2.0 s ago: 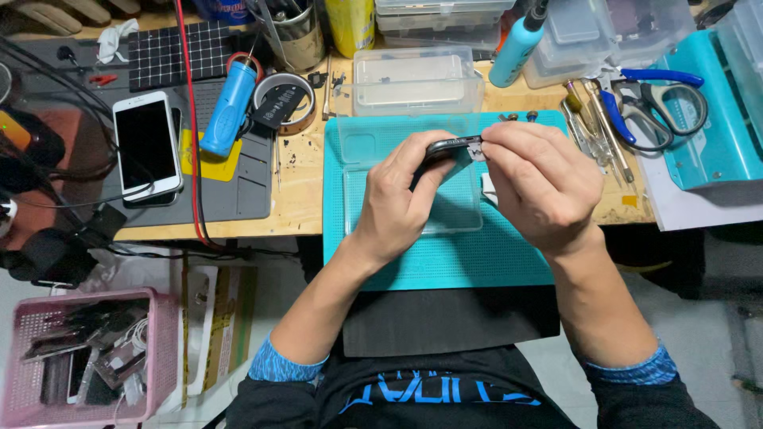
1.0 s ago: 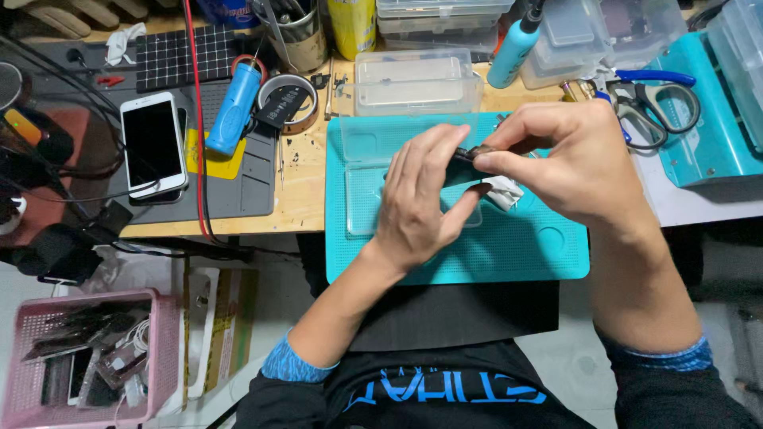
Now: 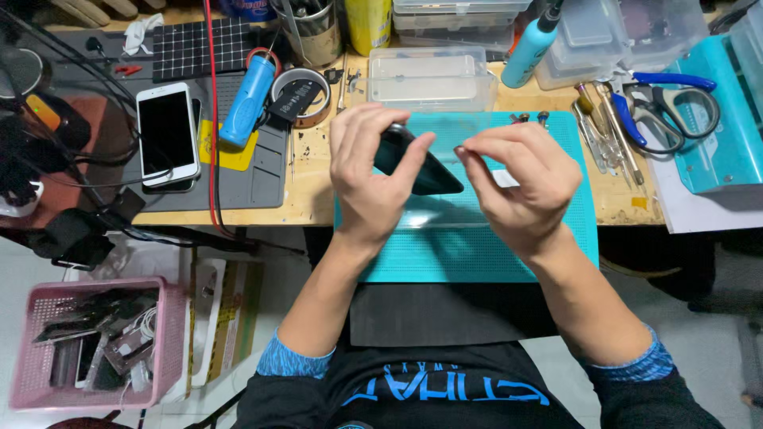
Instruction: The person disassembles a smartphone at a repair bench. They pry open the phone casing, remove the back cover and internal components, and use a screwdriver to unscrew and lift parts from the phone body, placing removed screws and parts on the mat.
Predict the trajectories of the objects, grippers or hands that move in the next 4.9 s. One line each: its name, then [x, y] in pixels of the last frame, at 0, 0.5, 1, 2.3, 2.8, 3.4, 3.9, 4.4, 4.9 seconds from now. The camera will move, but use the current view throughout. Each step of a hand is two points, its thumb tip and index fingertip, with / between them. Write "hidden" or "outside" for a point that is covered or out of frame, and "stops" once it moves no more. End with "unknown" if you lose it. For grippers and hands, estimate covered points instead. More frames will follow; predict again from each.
black phone body: [415, 161] [394, 164] [397, 165] [419, 169] [410, 162] [422, 158] [432, 166] [429, 192] [422, 192]
phone screen panel: [414, 164] [394, 168] [397, 169] [419, 173] [410, 165] [421, 162] [431, 170] [429, 193] [422, 191]
thin metal pry blade: [460, 150] [414, 165] [417, 165] [439, 163] [444, 183] [459, 187] [466, 172] [442, 174] [459, 180]
left hand: [426, 138]/[402, 118] [382, 142]/[377, 124] [387, 142]/[380, 135] [409, 147]/[401, 132] [407, 140]/[371, 122] [422, 138]/[390, 114] [423, 139]/[395, 129] [424, 155]/[413, 141] [387, 222]/[402, 150]
right hand: [461, 148]/[473, 143] [424, 172]/[428, 169] [427, 170]/[428, 167] [446, 170]/[445, 165] [447, 188]/[454, 188] [460, 187]/[464, 184] [468, 183]/[466, 177] [445, 183]/[455, 176] [461, 189]/[470, 184]

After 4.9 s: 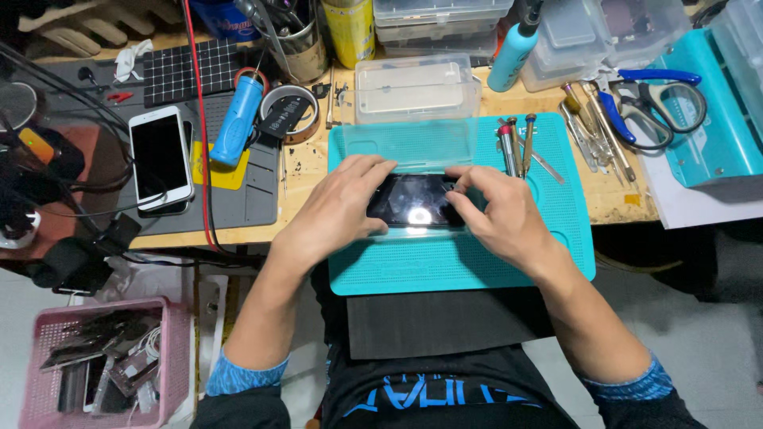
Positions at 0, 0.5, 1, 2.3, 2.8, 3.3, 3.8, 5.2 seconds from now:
black phone body: [414, 201] [407, 204] [408, 189] [403, 174] [388, 177] [393, 158] stops
phone screen panel: [414, 200] [407, 203] [408, 188] [403, 174] [388, 177] [393, 158] stops
thin metal pry blade: [449, 187] [428, 184] [429, 177] [428, 190] [405, 187] [414, 168] [415, 161] [420, 173]
left hand: [381, 233]/[392, 161] [376, 233]/[396, 168] [389, 225]/[392, 133] [421, 204]/[390, 150] [400, 197]/[368, 147] [406, 167]/[369, 133] [397, 159]/[367, 130] [390, 158]/[365, 123]
right hand: [452, 196]/[461, 191] [425, 196]/[437, 187] [425, 190]/[438, 187] [440, 196]/[440, 189] [415, 192]/[416, 186] [417, 172]/[425, 169] [421, 168]/[424, 163] [423, 179]/[424, 177]

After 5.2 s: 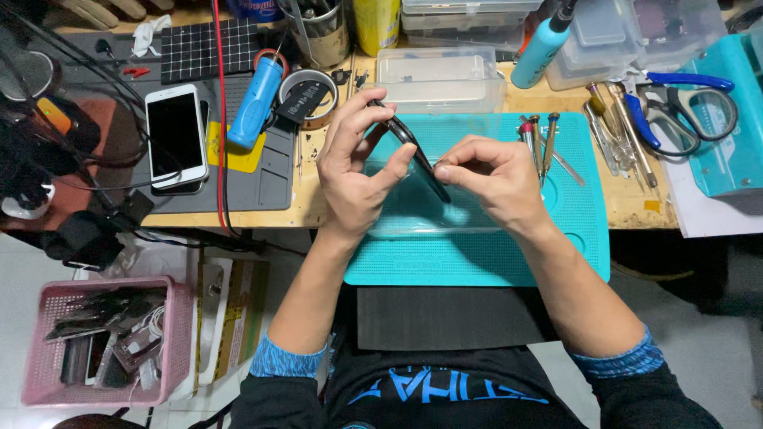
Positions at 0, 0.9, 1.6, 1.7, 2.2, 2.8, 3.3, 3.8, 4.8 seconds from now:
black phone body: [415, 153] [412, 140] [420, 152] [415, 148] [455, 159] [432, 139] [422, 152] [396, 124] [392, 144]
phone screen panel: [415, 153] [413, 140] [422, 151] [419, 147] [455, 157] [437, 139] [426, 153] [401, 124] [397, 144]
thin metal pry blade: [439, 167] [430, 174] [460, 184] [467, 190] [467, 171] [467, 146] [557, 139] [536, 158] [569, 165]
left hand: [411, 149]/[390, 111] [420, 136]/[388, 104] [430, 151]/[399, 102] [432, 160]/[381, 94] [461, 217]/[499, 196] [439, 183]/[437, 113] [435, 189]/[425, 120] [410, 149]/[399, 99] [412, 178]/[397, 123]
right hand: [441, 173]/[442, 171] [436, 176]/[439, 174] [445, 184]/[445, 175] [448, 196]/[451, 180] [486, 147]/[474, 182] [434, 193]/[453, 132] [555, 138]/[553, 119] [526, 163]/[528, 149] [429, 208]/[426, 148]

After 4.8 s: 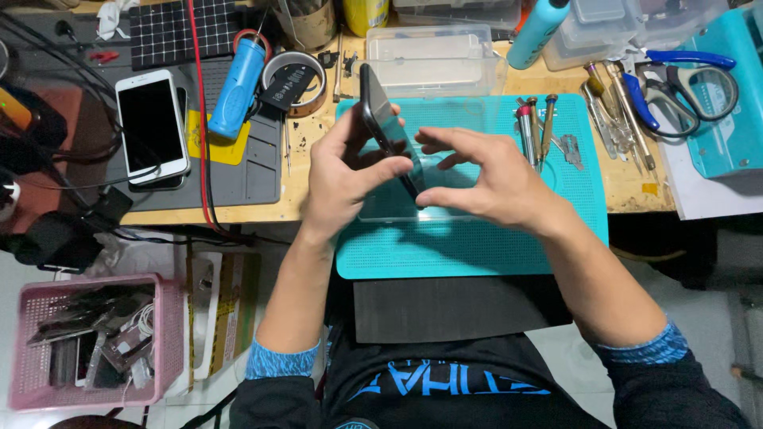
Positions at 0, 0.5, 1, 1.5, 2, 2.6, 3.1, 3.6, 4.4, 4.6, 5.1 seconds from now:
black phone body: [386, 131] [403, 160] [385, 163] [372, 157] [369, 152] [430, 142] [433, 162] [353, 142] [385, 159] [387, 159] [376, 161]
phone screen panel: [391, 131] [410, 160] [408, 164] [397, 143] [425, 110] [481, 77] [505, 92] [464, 101] [417, 91] [418, 94] [422, 102]
small black flex cable with metal bracket: hidden hidden hidden hidden hidden hidden hidden [305, 140] [353, 135] [357, 134] [364, 138]
left hand: [408, 167]/[391, 109] [414, 215]/[405, 124] [410, 212]/[401, 119] [385, 188]/[372, 137] [372, 184]/[349, 100] [437, 195]/[434, 93] [425, 204]/[441, 125] [359, 175]/[305, 83] [384, 191]/[341, 105] [390, 191]/[344, 108] [393, 200]/[351, 111]
right hand: [426, 198]/[422, 135] [425, 217]/[420, 146] [426, 215]/[419, 145] [435, 192]/[418, 129] [455, 145]/[428, 120] [513, 131]/[499, 98] [545, 122]/[504, 115] [522, 95]/[506, 105] [452, 77]/[450, 65] [446, 91]/[437, 72] [379, 151]/[378, 139]

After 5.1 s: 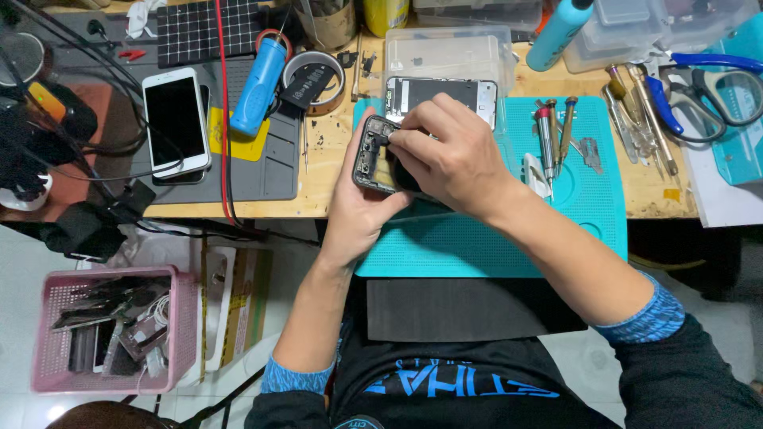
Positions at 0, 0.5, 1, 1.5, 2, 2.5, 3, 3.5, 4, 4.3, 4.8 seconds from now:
black phone body: [393, 160] [389, 161] [409, 162] [410, 163] [403, 159] [408, 163] [394, 160] [398, 152] [379, 150] [377, 153] [393, 149]
small black flex cable with metal bracket: [383, 137] [384, 147] [384, 146] [383, 145] [388, 140] [394, 146] [392, 155] [482, 138] [479, 152] [487, 123] [451, 83]
left hand: [409, 199]/[370, 110] [411, 198]/[373, 114] [408, 194]/[364, 111] [390, 176]/[368, 120] [398, 171]/[373, 116] [394, 172]/[371, 120] [398, 193]/[369, 128] [381, 175]/[352, 126] [371, 175]/[328, 127] [368, 178]/[325, 128] [381, 176]/[327, 115]
right hand: [397, 150]/[397, 138] [393, 151]/[399, 141] [464, 125]/[467, 119] [445, 133]/[440, 145] [426, 172]/[430, 174] [424, 135]/[421, 124] [394, 165]/[401, 157] [506, 139]/[511, 130] [500, 148]/[505, 139] [508, 121]/[515, 115] [426, 181]/[410, 98]

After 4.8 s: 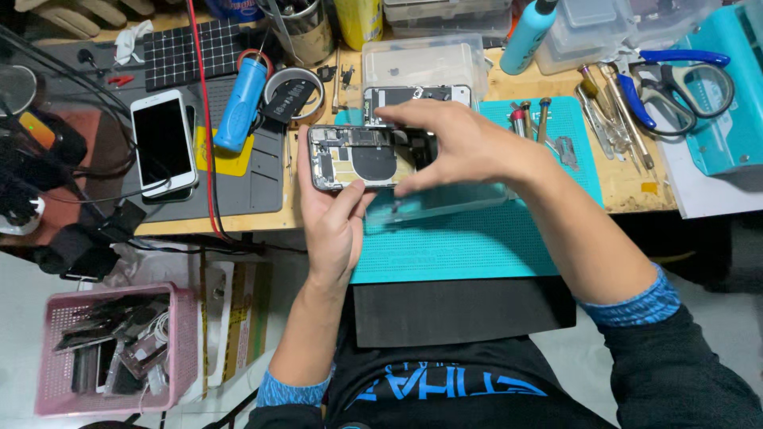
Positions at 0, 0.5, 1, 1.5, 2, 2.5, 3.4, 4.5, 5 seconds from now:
black phone body: [371, 157] [429, 122] [427, 127] [421, 129] [426, 137] [407, 156] [405, 154] [404, 137] [409, 147]
open clear plastic hinged box: [432, 169] [426, 169] [419, 159] stops
brass screwdriver with blue cap: [542, 124] [542, 124] [542, 124] [542, 124] [542, 124] [542, 124] [542, 124] [554, 106] [500, 118]
left hand: [360, 184]/[306, 128] [410, 236]/[415, 188] [412, 210]/[398, 172] [407, 152]/[421, 136] [410, 167]/[420, 143] [427, 192]/[399, 102] [422, 193]/[396, 106] [406, 155]/[398, 110] [397, 152]/[405, 110]
right hand: [404, 187]/[384, 108] [451, 172]/[454, 78] [448, 179]/[459, 83] [460, 143]/[472, 94] [493, 124]/[473, 115] [498, 114]/[463, 120] [499, 127]/[491, 119] [546, 97]/[560, 107] [518, 125]/[540, 100]

